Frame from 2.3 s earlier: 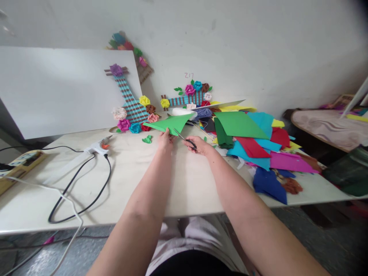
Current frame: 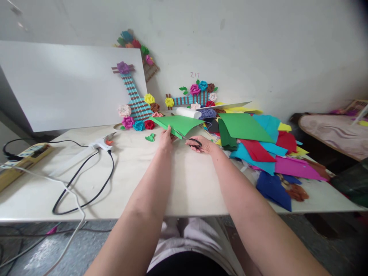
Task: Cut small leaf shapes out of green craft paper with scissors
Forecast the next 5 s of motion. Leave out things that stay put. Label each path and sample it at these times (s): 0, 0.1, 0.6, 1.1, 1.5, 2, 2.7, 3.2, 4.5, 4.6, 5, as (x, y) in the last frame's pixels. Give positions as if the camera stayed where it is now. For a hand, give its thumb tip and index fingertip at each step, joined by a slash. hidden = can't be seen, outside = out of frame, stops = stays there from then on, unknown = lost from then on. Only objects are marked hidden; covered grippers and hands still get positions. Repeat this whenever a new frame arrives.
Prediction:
green craft paper sheet: (178, 125) (178, 125) (179, 125) (179, 126) (180, 126) (181, 126) (182, 126) stops

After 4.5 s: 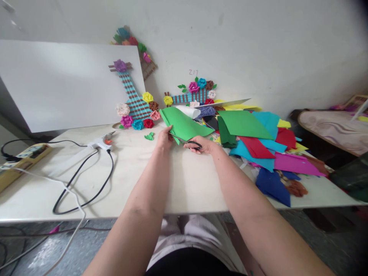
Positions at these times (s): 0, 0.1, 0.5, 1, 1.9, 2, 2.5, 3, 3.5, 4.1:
green craft paper sheet: (184, 124) (184, 124) (184, 124) (184, 125) (184, 125) (184, 124) (188, 118) stops
left hand: (172, 127)/(172, 125) (172, 127)/(172, 125) (171, 127)/(171, 125) (171, 127)/(171, 126) (170, 127)/(170, 126) (170, 127)/(170, 126) (166, 125)/(166, 128) (179, 133)/(178, 133) stops
right hand: (185, 147)/(187, 149) (185, 147)/(186, 150) (185, 147)/(189, 149) (186, 147)/(190, 150) (184, 149)/(191, 149) (184, 149)/(191, 149) (181, 144)/(185, 146) (179, 142)/(185, 144) stops

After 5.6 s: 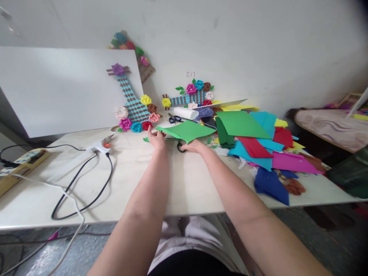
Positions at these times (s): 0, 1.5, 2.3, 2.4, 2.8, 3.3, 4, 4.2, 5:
green craft paper sheet: (187, 131) (197, 110) (192, 125) stops
left hand: (159, 132)/(152, 126) (164, 130)/(163, 125) (185, 133)/(183, 131) (186, 134)/(185, 131) (188, 135)/(188, 133) (189, 136)/(189, 133) (188, 133)/(186, 137) (186, 131)/(184, 136) (190, 133)/(186, 139)
right hand: (181, 149)/(181, 144) (198, 126)/(197, 123) (198, 132)/(198, 128) (194, 132)/(192, 132) (189, 134)/(190, 138) (189, 136)/(191, 139) (189, 135)/(190, 137) (188, 134)/(189, 136) (190, 132)/(191, 135)

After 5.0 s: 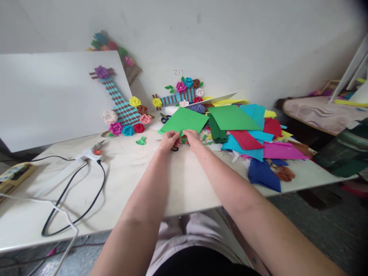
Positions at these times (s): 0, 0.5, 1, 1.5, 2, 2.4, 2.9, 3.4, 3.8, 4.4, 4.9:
small green paper leaf: (181, 133) (180, 135) (182, 136) (182, 136) (181, 134) (177, 130) (177, 130) (161, 127) (149, 135) (150, 142) (150, 142)
left hand: (182, 132)/(179, 138) (183, 137)/(178, 140) (186, 138)/(180, 142) (186, 138)/(180, 142) (180, 135)/(177, 138) (177, 131)/(174, 136) (175, 133)/(174, 135) (159, 129)/(160, 131) (149, 136)/(150, 137) (160, 135)/(159, 129) (167, 135)/(165, 133)
right hand: (182, 131)/(183, 133) (180, 131)/(182, 135) (181, 129)/(181, 132) (181, 127)/(183, 133) (185, 123)/(182, 133) (175, 133)/(179, 137) (176, 132)/(179, 137) (180, 131)/(178, 138) (182, 135)/(181, 137) (186, 137)/(183, 137) (182, 140)/(183, 138)

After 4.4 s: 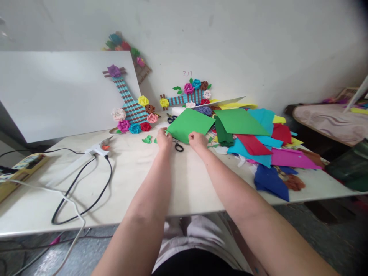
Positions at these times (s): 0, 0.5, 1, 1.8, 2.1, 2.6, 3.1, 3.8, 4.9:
green craft paper sheet: (190, 124) (190, 124) (190, 124) (190, 124) (190, 124) (189, 123) (188, 122) (175, 122) (172, 123)
left hand: (166, 134)/(166, 128) (173, 135)/(171, 133) (174, 132)/(175, 132) (173, 134)/(172, 133) (175, 134)/(174, 134) (180, 135)/(176, 133) unknown
right hand: (192, 137)/(189, 138) (188, 141)/(188, 138) (188, 141)/(189, 138) (186, 143)/(185, 142) (187, 141)/(186, 142) (186, 139)/(185, 140) (186, 141)/(183, 140) (178, 147)/(177, 146) (187, 143)/(184, 140)

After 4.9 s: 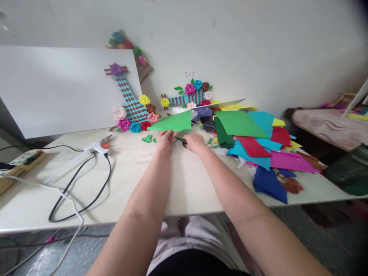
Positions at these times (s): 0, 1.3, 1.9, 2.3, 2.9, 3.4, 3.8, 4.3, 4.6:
black-handled scissors: (182, 140) (191, 140) (187, 136) stops
right hand: (187, 143)/(184, 140) (187, 143)/(192, 146) (183, 138)/(188, 143) stops

